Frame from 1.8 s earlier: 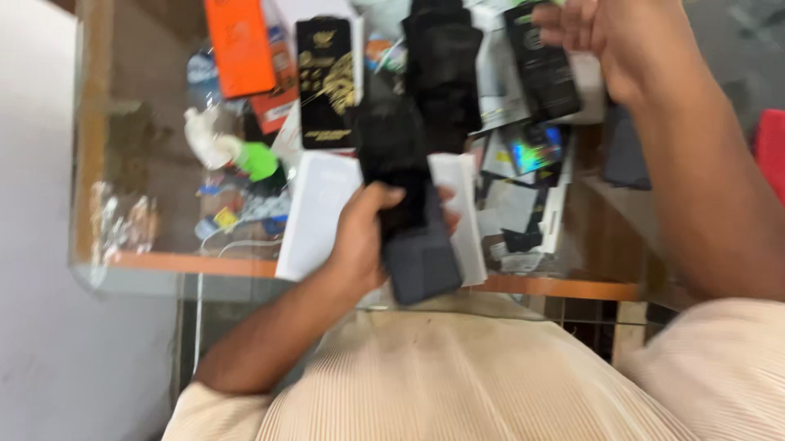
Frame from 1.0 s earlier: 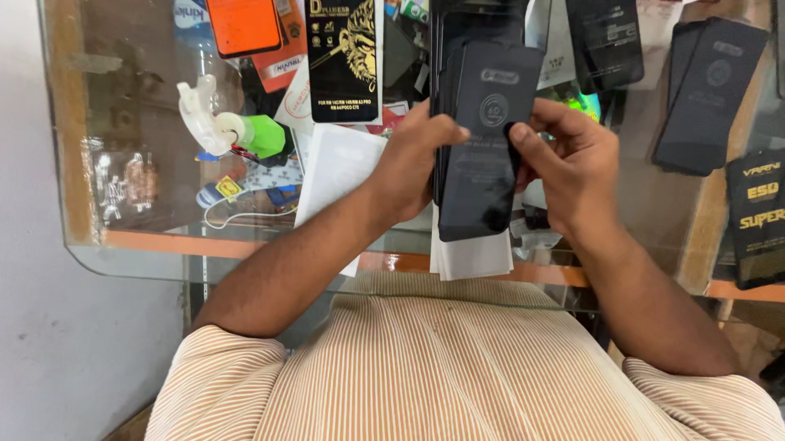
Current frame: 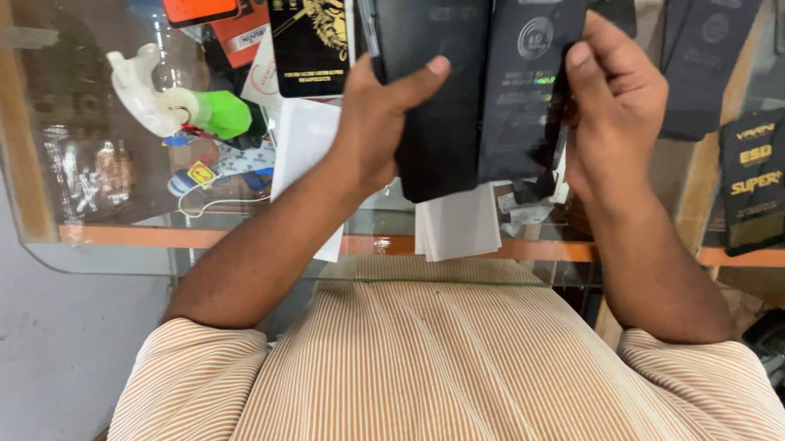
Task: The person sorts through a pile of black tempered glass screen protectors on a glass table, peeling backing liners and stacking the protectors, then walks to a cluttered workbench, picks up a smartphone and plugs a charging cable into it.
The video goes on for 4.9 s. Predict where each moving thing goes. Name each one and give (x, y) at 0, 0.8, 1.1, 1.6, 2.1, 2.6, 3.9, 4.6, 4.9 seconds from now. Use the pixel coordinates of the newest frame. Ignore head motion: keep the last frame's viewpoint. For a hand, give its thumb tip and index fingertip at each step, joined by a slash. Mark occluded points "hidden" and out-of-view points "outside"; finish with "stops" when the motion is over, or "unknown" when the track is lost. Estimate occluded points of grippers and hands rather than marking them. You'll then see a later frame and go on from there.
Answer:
stack of black screen protectors: (435, 86) (478, 93) (486, 91) (506, 103) (562, 66) (535, 85) (442, 64) (426, 84) (424, 86)
black 6D screen protector: (530, 74) hidden hidden hidden (353, 35) (332, 46) (309, 49) stops
black 6D screen protector: hidden hidden hidden hidden hidden hidden (606, 55) (595, 125) (593, 122)
left hand: (440, 67)/(443, 46) (466, 81)/(487, 86) (469, 90)/(482, 98) (485, 112)/(513, 120) outside outside (404, 36)/(427, 46) (382, 35)/(410, 27) (380, 32)/(407, 33)
right hand: (576, 50)/(567, 15) (510, 121)/(514, 71) (507, 123)/(508, 95) (515, 133)/(513, 115) (590, 57)/(569, 88) (557, 69)/(534, 79) (603, 79)/(617, 38) (711, 71)/(561, 57) (737, 52)/(562, 58)

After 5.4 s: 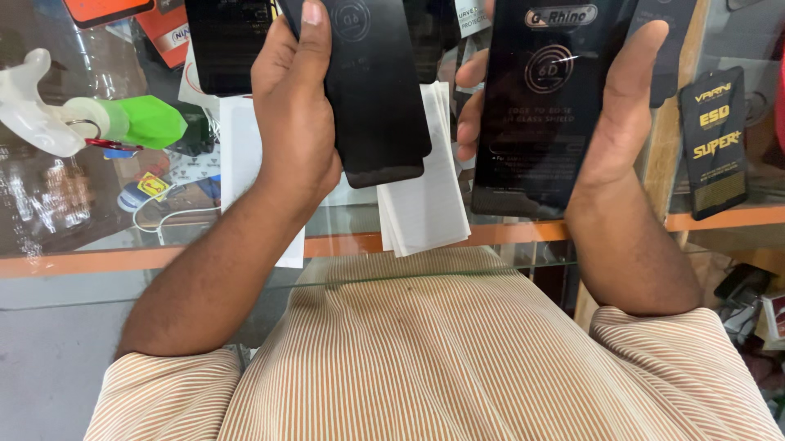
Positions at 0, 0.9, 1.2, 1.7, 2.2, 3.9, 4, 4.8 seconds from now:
stack of black screen protectors: (365, 74) (478, 85) (530, 56) (507, 99) (506, 93) (489, 128) (491, 129) (499, 120)
green and white spray bottle: (114, 120) (114, 120) (114, 120) (114, 120) (114, 120) outside outside hidden
black 6D screen protector: (543, 98) (510, 37) (501, 19) (455, 38) (413, 89) (165, 205) stops
black 6D screen protector: hidden hidden hidden hidden hidden outside outside (310, 84)
left hand: (308, 18)/(343, 24) (444, 78)/(432, 112) (531, 112)/(502, 91) (456, 98)/(456, 55) (381, 135)/(361, 90) outside outside (336, 150)/(299, 93)
right hand: (681, 17)/(506, 29) (583, 105)/(597, 16) (533, 93)/(496, 70) (551, 83)/(485, 49) (554, 109)/(511, 84) (518, 92)/(498, 79) (510, 102)/(487, 94) (525, 81)/(497, 79)

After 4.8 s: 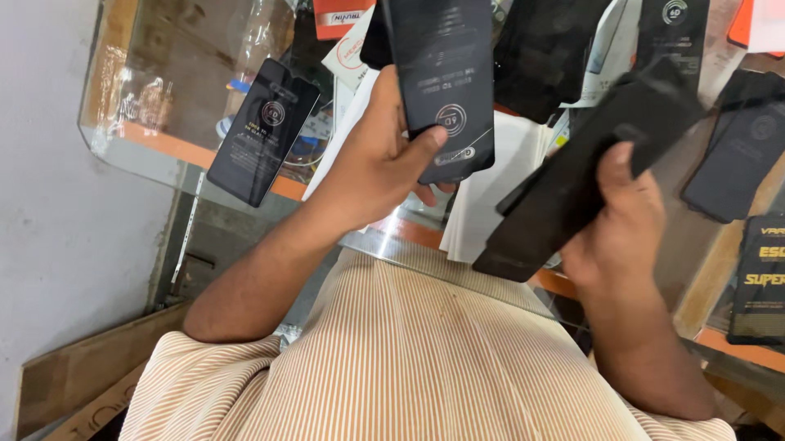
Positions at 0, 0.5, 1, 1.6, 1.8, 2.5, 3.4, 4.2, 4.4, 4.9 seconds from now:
stack of black screen protectors: (586, 172) (636, 160) (548, 221) (533, 227) (538, 218) (530, 200) (559, 163) (499, 222) (484, 238) (595, 212)
black 6D screen protector: (444, 74) (523, 130) (469, 160) (479, 117) (483, 106) (476, 98) outside outside stops
black 6D screen protector: hidden hidden hidden hidden hidden hidden hidden hidden (494, 147) (515, 187)
left hand: (440, 137)/(429, 80) (451, 146)/(441, 21) (448, 68)/outside (429, 6)/outside (447, 29)/outside (430, 24)/outside outside (462, 207)/(463, 212) (438, 186)/(449, 181) (506, 158)/(520, 136)
right hand: (626, 143)/(597, 136) (681, 147)/(645, 119) (567, 203)/(542, 185) (547, 218)/(525, 201) (552, 211)/(532, 192) (544, 186)/(527, 170) (595, 129)/(575, 123) (515, 201)/(497, 188) (498, 233)/(484, 218) (620, 205)/(602, 183)

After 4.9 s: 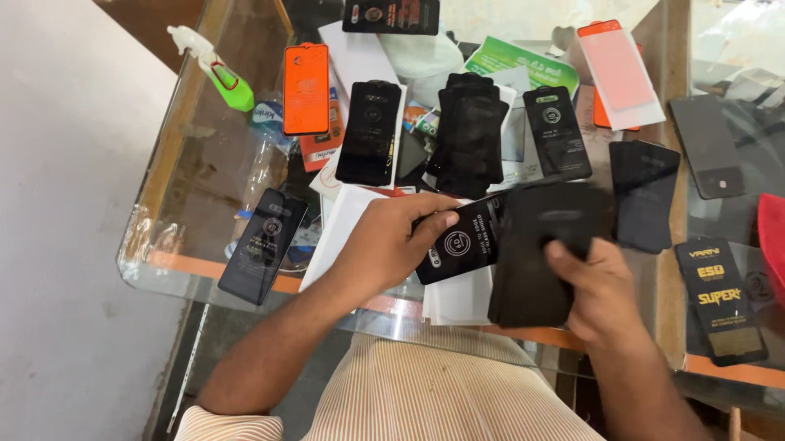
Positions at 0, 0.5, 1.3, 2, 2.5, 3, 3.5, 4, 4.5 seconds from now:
stack of black screen protectors: (546, 255) (498, 278) (504, 295) (512, 291) (546, 285) (572, 271) (574, 275) (507, 232) (495, 229)
black 6D screen protector: (466, 239) (472, 202) (459, 221) (467, 229) (469, 201) (343, 248) stops
left hand: (452, 218)/(460, 202) (453, 230)/(454, 226) (427, 220)/(429, 183) (443, 251)/(434, 204) (422, 237)/(398, 189) (364, 294)/(300, 240) (389, 289)/(350, 249) (476, 220)/(474, 224) (459, 218)/(451, 223)
right hand: (561, 245)/(544, 231) (516, 268)/(495, 261) (521, 277)/(501, 274) (522, 283)/(508, 271) (569, 278)/(542, 262) (601, 271)/(565, 275) (604, 271)/(574, 267) (509, 221)/(509, 200) (505, 222)/(502, 209)

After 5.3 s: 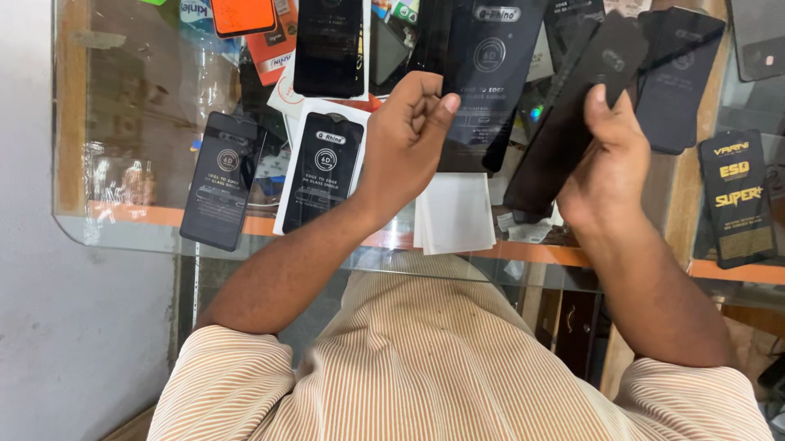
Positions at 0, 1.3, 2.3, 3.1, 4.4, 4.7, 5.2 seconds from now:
stack of black screen protectors: (574, 116) (608, 120) (596, 117) (526, 170) (561, 146) (563, 147) (567, 141)
black 6D screen protector: (485, 76) (450, 200) stops
black 6D screen protector: hidden hidden (476, 116) hidden (467, 101) (466, 100) (469, 88)
left hand: (454, 99)/(449, 108) (437, 210)/(412, 222) (445, 93)/(448, 100) (467, 141)/(474, 111) (401, 64)/(432, 89) (404, 66)/(434, 77) (464, 109)/(457, 98)
right hand: (598, 90)/(584, 71) (646, 79)/(641, 65) (650, 80)/(638, 70) (525, 165)/(520, 144) (574, 117)/(562, 111) (578, 119)/(563, 113) (592, 112)/(569, 122)

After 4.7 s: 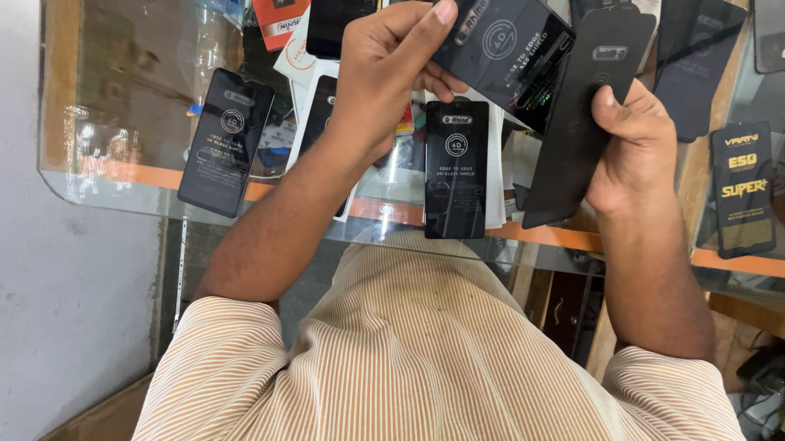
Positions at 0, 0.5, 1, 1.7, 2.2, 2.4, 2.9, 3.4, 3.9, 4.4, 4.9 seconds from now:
stack of black screen protectors: (586, 119) (587, 116) (619, 113) (618, 114) (618, 104) (613, 87) (622, 82) (583, 90) (547, 38) (534, 38) (537, 55)
black 6D screen protector: (505, 51) (502, 46) (489, 48) (484, 23) (491, 9) (491, 9) hidden hidden hidden hidden hidden
black 6D screen protector: hidden hidden hidden hidden (575, 85) (546, 71) (483, 22) outside hidden hidden hidden
left hand: (439, 15)/(465, 34) (490, 73)/(482, 62) (474, 58)/(463, 10) outside/(449, 1) (548, 119)/(540, 126) (513, 70)/(511, 78) (457, 1)/outside (510, 54)/(503, 15) (523, 103)/(537, 64) (504, 80)/(526, 46) (508, 98)/(525, 53)
right hand: (604, 90)/(589, 83) (615, 87)/(590, 97) (658, 75)/(631, 72) (657, 77)/(644, 50) (654, 78)/(646, 52) (649, 72)/(644, 44) (653, 60)/(637, 58) (602, 81)/(598, 54) (537, 124)/(537, 90) (518, 130)/(551, 66) (553, 124)/(568, 85)

